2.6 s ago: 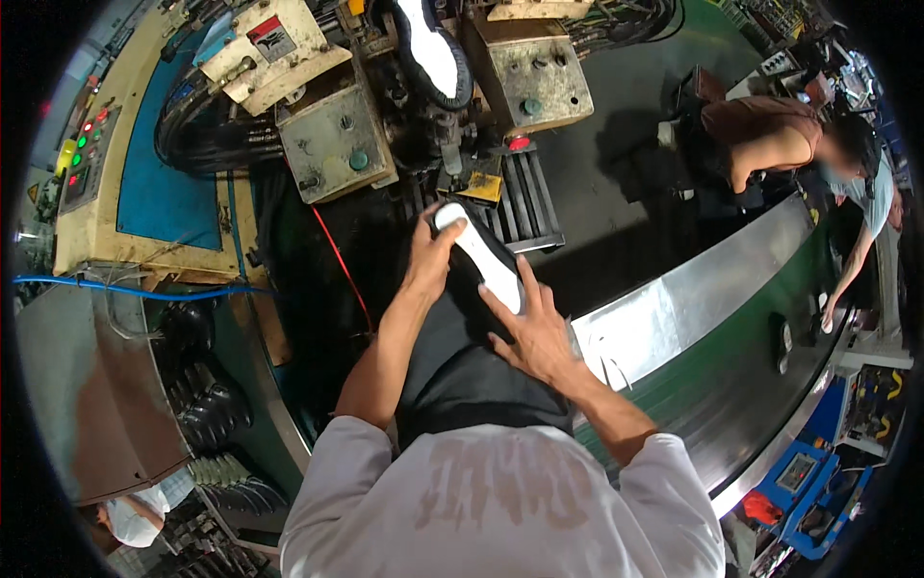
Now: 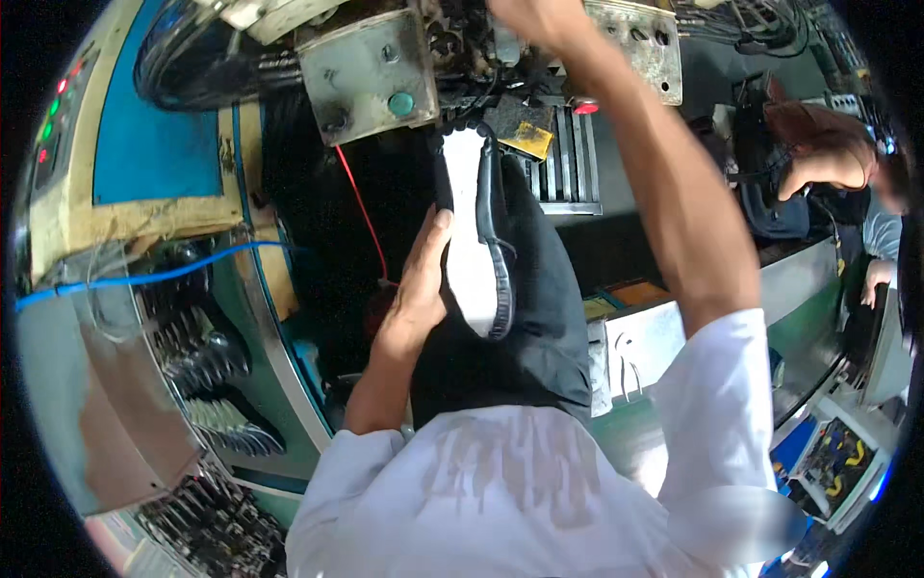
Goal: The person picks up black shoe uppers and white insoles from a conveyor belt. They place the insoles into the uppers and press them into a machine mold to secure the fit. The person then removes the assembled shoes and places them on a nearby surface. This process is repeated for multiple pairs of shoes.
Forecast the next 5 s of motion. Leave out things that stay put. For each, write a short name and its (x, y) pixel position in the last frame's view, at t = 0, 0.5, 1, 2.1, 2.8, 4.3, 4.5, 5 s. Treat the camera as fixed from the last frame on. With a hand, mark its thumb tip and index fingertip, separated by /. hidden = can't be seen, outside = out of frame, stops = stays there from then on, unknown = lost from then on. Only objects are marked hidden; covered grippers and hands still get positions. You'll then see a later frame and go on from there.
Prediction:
black shoe with white insole on green last: (474, 231) (396, 332) (250, 414) (251, 423) stops
left hand: (440, 218)/(476, 213) (390, 305)/(422, 289) (290, 393)/(261, 394) (492, 239)/(481, 207) (484, 234)/(480, 204) outside outside outside
right hand: outside (451, 211)/(454, 196) (523, 188)/(520, 179) (505, 214)/(506, 186) (499, 211)/(510, 184) (498, 211)/(507, 185) (495, 211)/(503, 186) (506, 203)/(512, 179)

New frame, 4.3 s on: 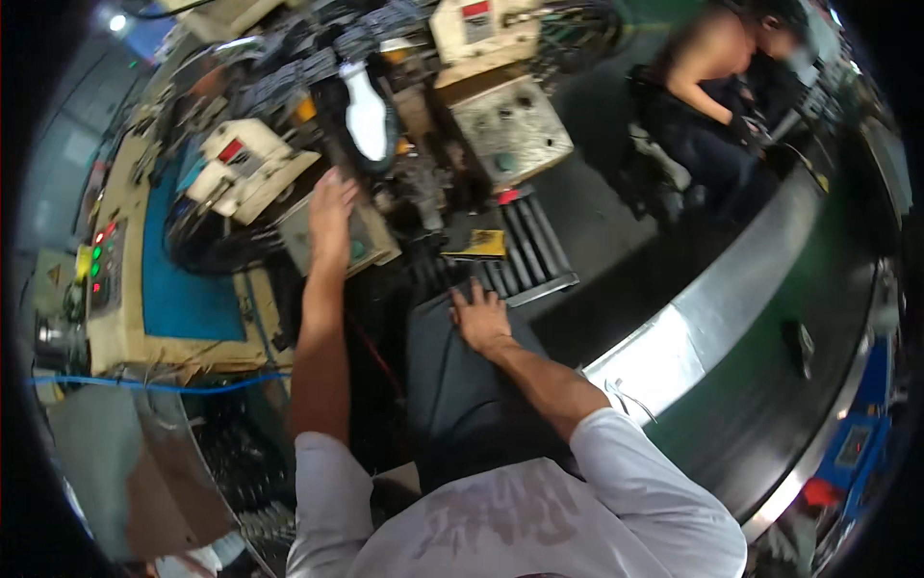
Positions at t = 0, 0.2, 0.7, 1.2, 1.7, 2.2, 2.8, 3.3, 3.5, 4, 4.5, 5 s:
black shoe with white insole on green last: (367, 116) (371, 135) (369, 156) (418, 317) (403, 406) (342, 525) outside (335, 571) stops
left hand: (333, 174)/(337, 170) (341, 146)/(356, 146) (350, 164)/(352, 140) (412, 334)/(382, 295) (411, 415)/(385, 386) (349, 523)/(332, 532) outside/(355, 575) (342, 484)/(339, 467) (410, 385)/(410, 362) (567, 380)/(575, 367) (538, 344)/(547, 340) (478, 318)/(486, 315)
right hand: (454, 312)/(456, 289) (452, 313)/(454, 291) (458, 303)/(458, 283) (434, 268)/(424, 252) (395, 373)/(407, 339) (421, 392)/(421, 386) (417, 397)/(419, 389) (445, 366)/(441, 357) (549, 305)/(548, 291) (643, 518)/(643, 523) (769, 385)/(788, 377) (768, 363)/(780, 351)

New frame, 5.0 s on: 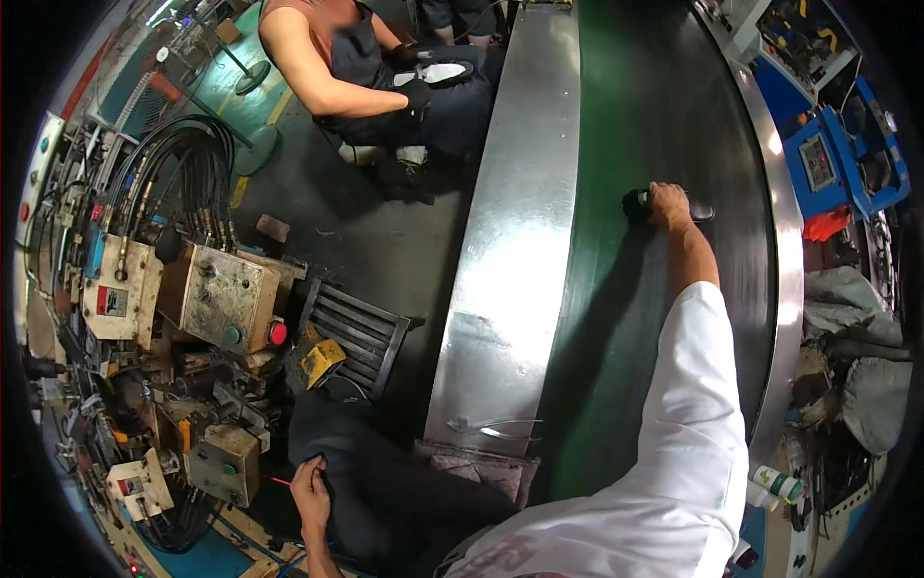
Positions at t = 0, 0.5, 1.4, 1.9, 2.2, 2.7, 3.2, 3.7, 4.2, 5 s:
black shoe with white insole on green last: (674, 207) (628, 342) (327, 545) (328, 560) (287, 572) (296, 553) (239, 528) (142, 431) (139, 439) (109, 406)
left hand: (314, 469)/(320, 460) (339, 465)/(342, 455) (288, 489)/(271, 460) (303, 511)/(291, 502) outside/(256, 539) (304, 554)/(274, 528) (289, 491)/(282, 473) (311, 468)/(301, 462) (310, 473)/(300, 468) (318, 474)/(307, 468)
right hand: (650, 218)/(652, 195) (610, 303)/(640, 285) (368, 470)/(366, 480) (374, 546)/(378, 489) (367, 529)/(310, 491) (367, 527)/(314, 483) (329, 521)/(279, 520) (183, 434)/(150, 422) (178, 438)/(152, 435) (123, 412)/(110, 400)

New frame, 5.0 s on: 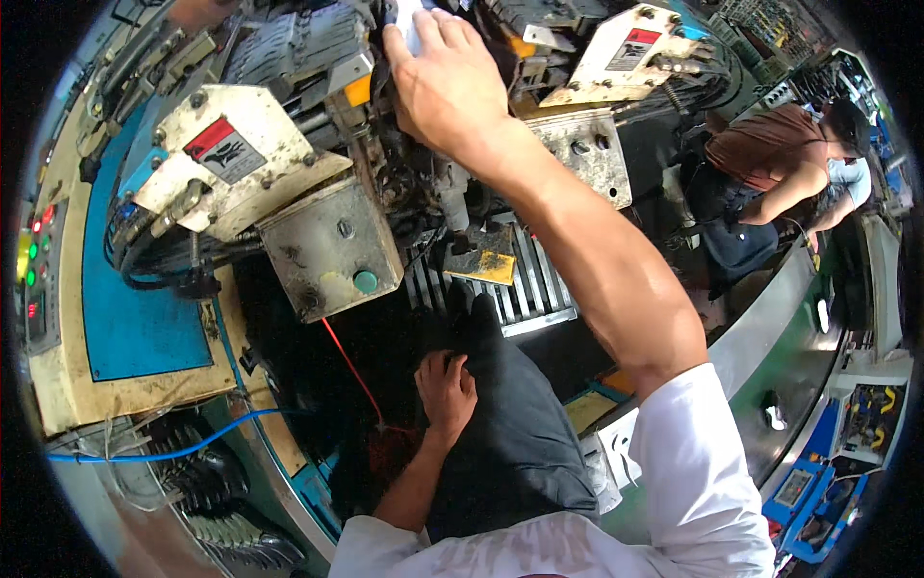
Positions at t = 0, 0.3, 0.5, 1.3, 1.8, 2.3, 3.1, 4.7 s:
black shoe with white insole on green last: (411, 32) (417, 12) (428, 39) stops
black shoe with white insole on green last: (774, 413) (774, 413) (774, 413) (774, 413) (774, 413) (769, 418) (674, 481) (538, 529)
left hand: (463, 372)/(462, 357) (457, 367)/(458, 357) (451, 366)/(451, 354) (471, 360)/(477, 343) (640, 434)/(659, 413) (634, 440)/(654, 416) (602, 447)/(619, 429) (520, 473)/(509, 429)
right hand: (401, 65)/(400, 29) (402, 65)/(402, 19) (472, 196)/(464, 138) (630, 518)/(634, 520) (745, 413)/(747, 416) (749, 398)/(745, 404) (646, 498)/(681, 481) (525, 484)/(535, 442)

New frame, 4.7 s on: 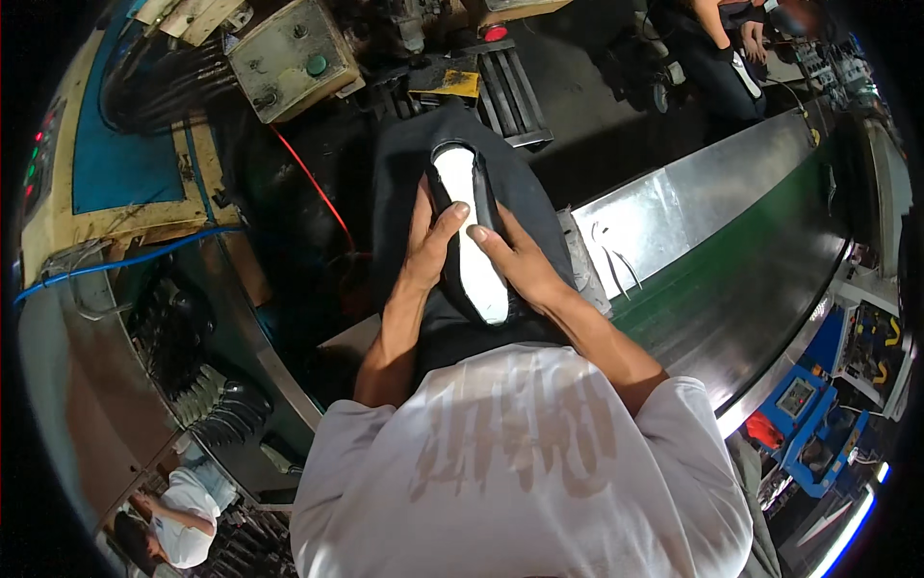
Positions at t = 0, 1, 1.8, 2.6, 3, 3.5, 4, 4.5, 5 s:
black shoe with white insole on green last: outside outside outside outside (316, 145) (356, 188) (384, 144) (376, 117) (339, 171)
black shoe with white insole on green last: (469, 234) (402, 193) (375, 197) outside outside outside outside outside outside
left hand: (463, 207)/(450, 167) (362, 215)/(345, 154) (328, 174)/(326, 169) outside (334, 176)/(322, 148) (364, 210)/(354, 185) (404, 181)/(389, 163) (400, 165)/(386, 141) (370, 187)/(367, 157)
right hand: (473, 227)/(488, 196) (439, 239)/(438, 163) (448, 249)/(391, 229) (490, 28)/outside outside outside outside outside (368, 91)/(364, 95)

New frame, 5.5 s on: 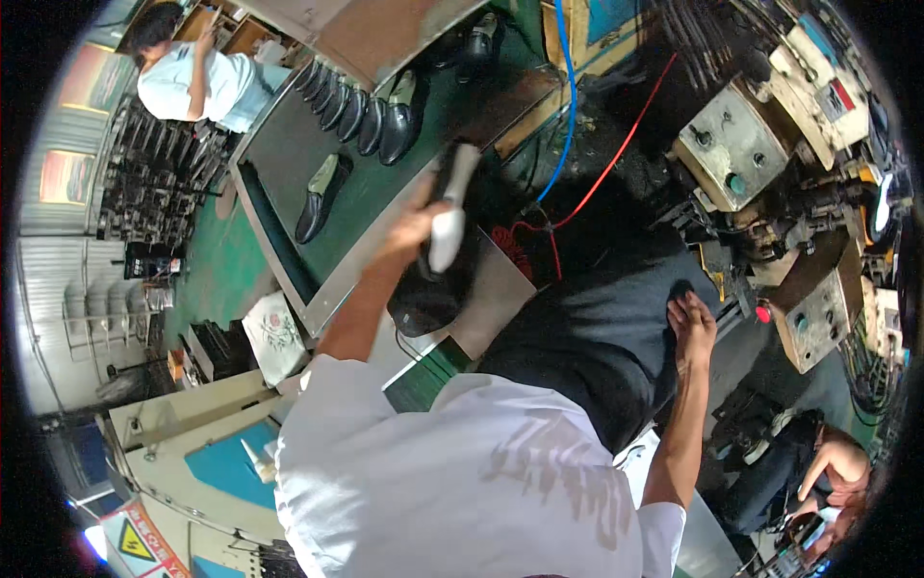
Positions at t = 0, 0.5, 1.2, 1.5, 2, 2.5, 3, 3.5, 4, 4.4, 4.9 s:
black shoe with white insole on green last: (450, 207) (340, 197) (323, 175) stops
black shoe with white insole on green last: (881, 205) (881, 205) (881, 205) (881, 205) (881, 205) (881, 205) (881, 205) (881, 205) (842, 236) (777, 259) (642, 242)
left hand: (449, 204)/(431, 176) (336, 230)/(348, 198) (338, 203)/(339, 201) (544, 225)/(550, 217) (668, 293)/(683, 273) (666, 289)/(679, 268) (693, 259)/(697, 246) (837, 194)/(824, 197) (850, 230)/(845, 234) (773, 253)/(775, 220) (642, 235)/(642, 208)
right hand: (694, 299)/(686, 293) (700, 306)/(696, 300) (718, 301)/(721, 296) (696, 308)/(711, 297) (690, 306)/(708, 299) (687, 300)/(706, 294) (687, 296)/(704, 293) (692, 302)/(707, 300) (694, 300)/(710, 298) (700, 304)/(718, 300) (664, 222)/(676, 207)

